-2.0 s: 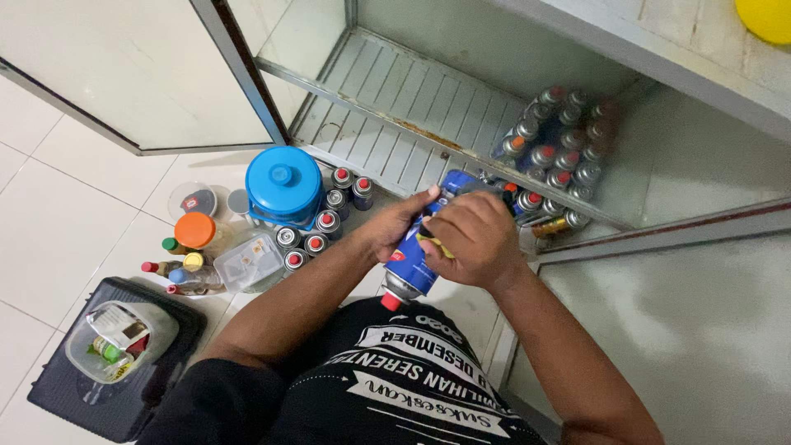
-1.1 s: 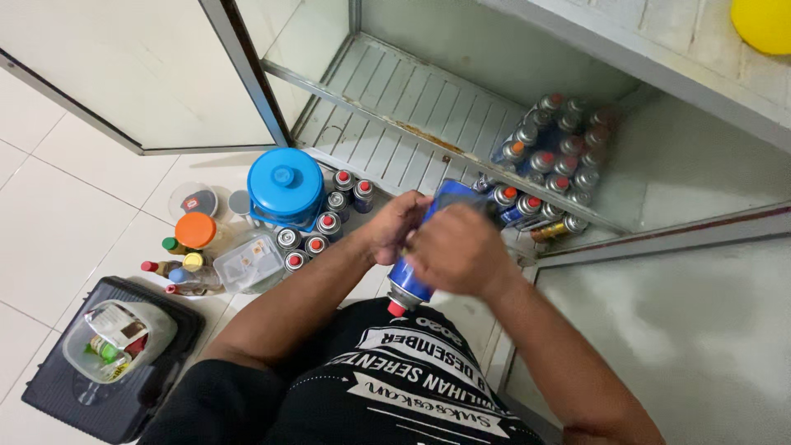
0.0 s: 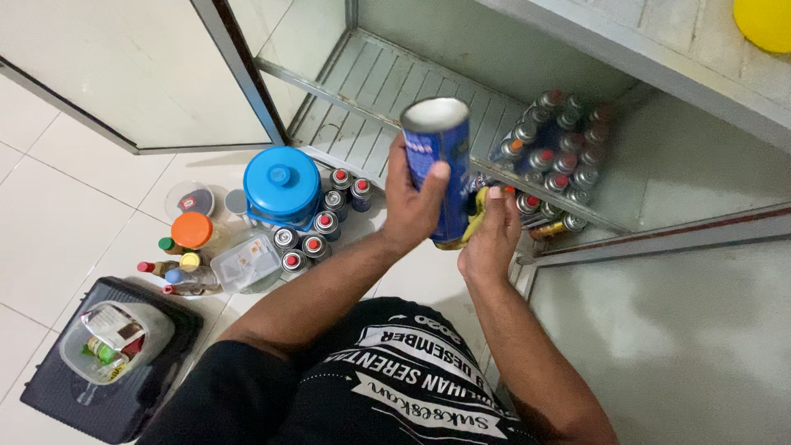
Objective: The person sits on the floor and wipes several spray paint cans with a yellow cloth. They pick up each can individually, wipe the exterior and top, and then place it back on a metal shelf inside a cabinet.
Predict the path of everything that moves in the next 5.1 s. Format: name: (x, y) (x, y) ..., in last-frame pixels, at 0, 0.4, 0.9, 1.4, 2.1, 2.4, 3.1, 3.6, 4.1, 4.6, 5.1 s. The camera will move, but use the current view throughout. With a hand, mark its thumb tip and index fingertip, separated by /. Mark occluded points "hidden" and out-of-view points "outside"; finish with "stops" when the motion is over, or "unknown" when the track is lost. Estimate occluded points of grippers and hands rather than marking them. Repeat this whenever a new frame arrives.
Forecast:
blue gas can with red cap: (440, 173) (470, 192) (431, 174) (432, 169) (437, 177) (438, 180) (434, 177) (433, 180) (412, 158) (424, 168) (417, 170)
yellow and grey cloth: (475, 218) (474, 241) (466, 223) (463, 231) (458, 234) (446, 231) (450, 231) (479, 222) (466, 234) (459, 245) (468, 237)
left hand: (442, 170)/(426, 129) (485, 240)/(453, 154) (441, 155)/(426, 141) (432, 137)/(430, 139) (445, 151)/(447, 160) (448, 154)/(447, 167) (444, 152)/(441, 163) (428, 144)/(447, 149) (399, 124)/(412, 132) (430, 160)/(435, 140) (407, 145)/(407, 141)
right hand: (494, 195)/(482, 186) (513, 200)/(497, 198) (464, 231)/(469, 211) (452, 237)/(466, 224) (449, 243)/(460, 233) (410, 261)/(420, 254) (417, 259)/(426, 255) (494, 209)/(491, 207) (462, 228)/(472, 229) (502, 206)/(491, 203) (486, 213)/(492, 192)

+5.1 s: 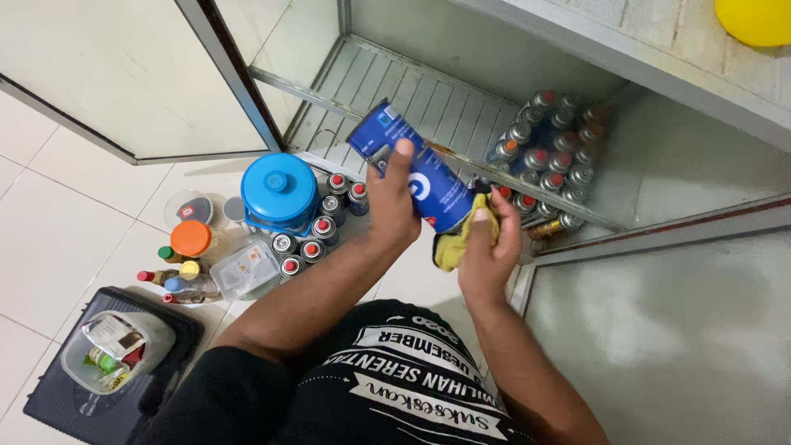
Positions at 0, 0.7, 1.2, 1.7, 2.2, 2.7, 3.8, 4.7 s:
blue gas can with red cap: (413, 171) (426, 209) (448, 233) (433, 191) (452, 216) (453, 248) (436, 221) (434, 235)
yellow and grey cloth: (465, 237) (459, 243) (482, 204) (449, 235) (479, 218) (516, 211) (432, 246) (466, 212)
left hand: (402, 146)/(403, 143) (413, 160)/(428, 178) (436, 200)/(447, 189) (425, 178)/(431, 168) (453, 203)/(452, 175) (456, 216)/(461, 200) (428, 176)/(449, 198) (440, 192)/(458, 189)
right hand: (482, 214)/(488, 193) (457, 219)/(458, 210) (477, 201)/(493, 186) (435, 239)/(457, 221) (464, 220)/(486, 202) (528, 201)/(548, 190) (424, 254)/(428, 239) (455, 224)/(467, 206)

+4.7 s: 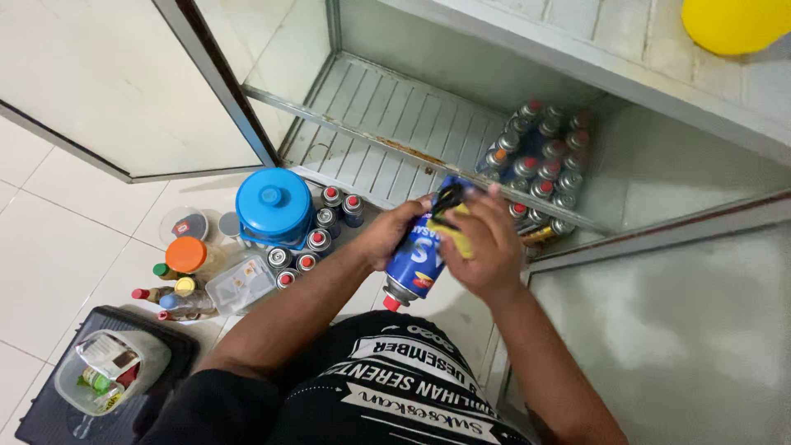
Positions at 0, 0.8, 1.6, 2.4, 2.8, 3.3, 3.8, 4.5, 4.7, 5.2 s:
blue gas can with red cap: (424, 244) (425, 231) (420, 256) (427, 247) (425, 265) (428, 266) (420, 282) (423, 362) (421, 369) (438, 308)
yellow and grey cloth: (451, 220) (403, 270) (454, 223) (424, 254) (454, 235) (462, 234) (439, 264) (446, 332) (439, 348) (449, 304)
left hand: (427, 202)/(446, 198) (420, 203)/(436, 197) (424, 220)/(440, 223) (421, 222)/(434, 234) (429, 231)/(436, 244) (432, 231)/(445, 231) (412, 262)/(428, 259) (416, 322)/(430, 334) (414, 317)/(430, 327) (431, 295)/(425, 286)
right hand: (441, 233)/(451, 214) (396, 284)/(396, 267) (447, 229)/(454, 212) (417, 263)/(420, 247) (447, 239)/(454, 225) (456, 239)/(469, 221) (435, 269)/(447, 253) (444, 326)/(446, 318) (440, 342)/(442, 332) (454, 292)/(452, 288)

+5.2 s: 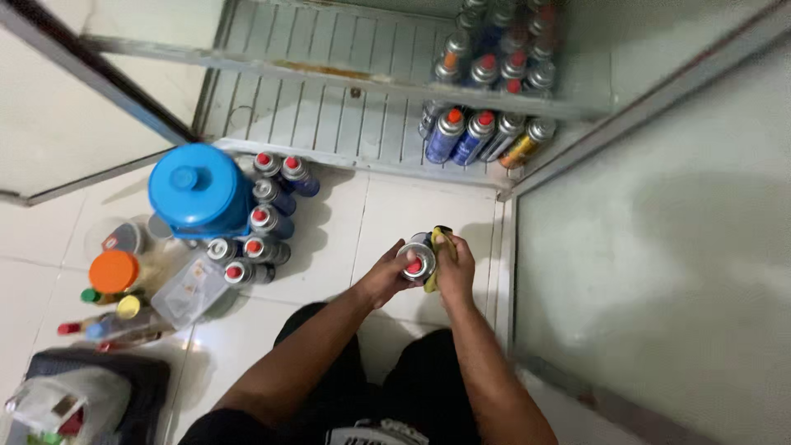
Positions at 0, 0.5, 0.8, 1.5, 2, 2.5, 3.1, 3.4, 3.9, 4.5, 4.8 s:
blue gas can with red cap: (418, 257) (421, 160) (425, 134) (426, 131) (423, 122) (432, 136) stops
yellow and grey cloth: (439, 253) (434, 194) (431, 187) (424, 180) (420, 181) (426, 203) (420, 252) (411, 276) (372, 284) (379, 269) (380, 272)
black and grey gas can with white label: (266, 251) (266, 251) (266, 251) (266, 251) (266, 251) (266, 251) (266, 251) (266, 251) (266, 251) (281, 245) (295, 249)
left hand: (413, 247)/(408, 240) (421, 158)/(425, 167) (424, 128)/(428, 143) (419, 119)/(418, 128) (409, 109)/(412, 123) (397, 144)/(398, 157) (389, 213)/(390, 224) (379, 250)/(370, 254) (324, 265)/(299, 242) (297, 249)/(290, 238) (304, 255)/(296, 244)
right hand: (441, 239)/(440, 235) (440, 177)/(441, 173) (429, 169)/(438, 159) (421, 168)/(432, 148) (418, 169)/(425, 153) (424, 185)/(432, 175) (423, 228)/(423, 227) (412, 254)/(412, 253) (366, 260)/(371, 252) (374, 246)/(379, 243) (375, 248)/(381, 245)

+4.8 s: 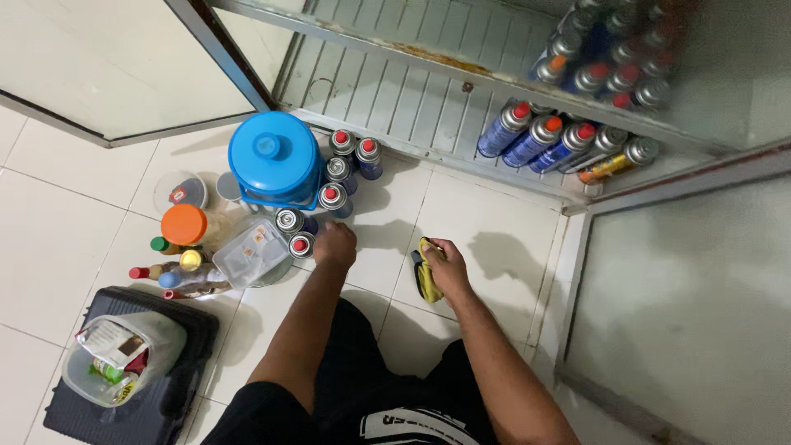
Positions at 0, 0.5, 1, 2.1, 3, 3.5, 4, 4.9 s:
yellow and grey cloth: (426, 272) (442, 275) (489, 315) (508, 386) outside (478, 438) (485, 405) (491, 434)
black and grey gas can with white label: (336, 235) (435, 271) (454, 358) (460, 410) (456, 401) (444, 403) (456, 427) outside
left hand: (344, 242)/(336, 229) (408, 277)/(405, 275) (426, 388)/(442, 328) (452, 396)/(468, 351) (447, 376)/(459, 329) (448, 385)/(437, 325) (474, 441)/(449, 355) (449, 401)/(474, 359)
right hand: (425, 247)/(429, 243) (436, 269)/(459, 245) (483, 319)/(501, 294) (504, 398)/(528, 355) (473, 439)/(491, 410) (479, 440)/(496, 406) (494, 399)/(488, 368) outside/(500, 441)

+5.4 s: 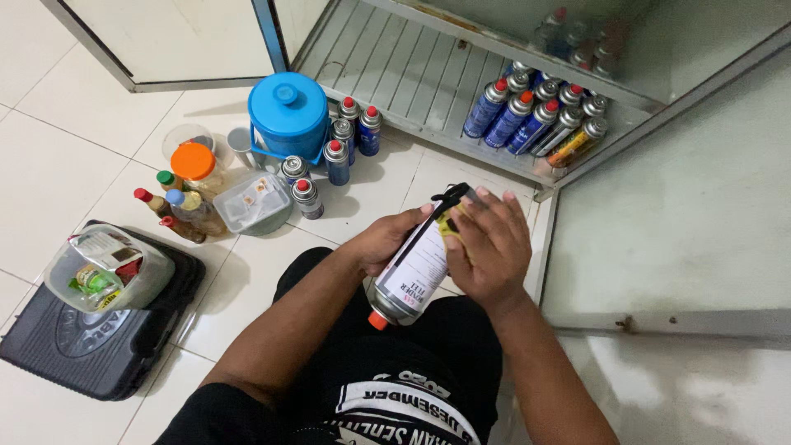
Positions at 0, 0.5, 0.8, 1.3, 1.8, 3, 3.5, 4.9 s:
yellow and grey cloth: (451, 210) (452, 197) (405, 253) (414, 241) (424, 250) (441, 270) (441, 240) (431, 253)
black and grey gas can with white label: (420, 260) (422, 250) (426, 227) (423, 217) (430, 220) (411, 181) (392, 176) (414, 222)
left hand: (427, 206)/(447, 226) (427, 202)/(445, 221) (420, 187)/(443, 207) (401, 183)/(424, 201) (412, 185)/(434, 204) (409, 177)/(400, 152) (373, 150)/(382, 155) (401, 197)/(409, 177)
right hand: (452, 232)/(455, 215) (448, 219)/(449, 209) (407, 262)/(405, 251) (413, 261)/(415, 246) (406, 280)/(404, 269) (471, 232)/(459, 224) (411, 253)/(417, 258) (423, 254)/(431, 232)

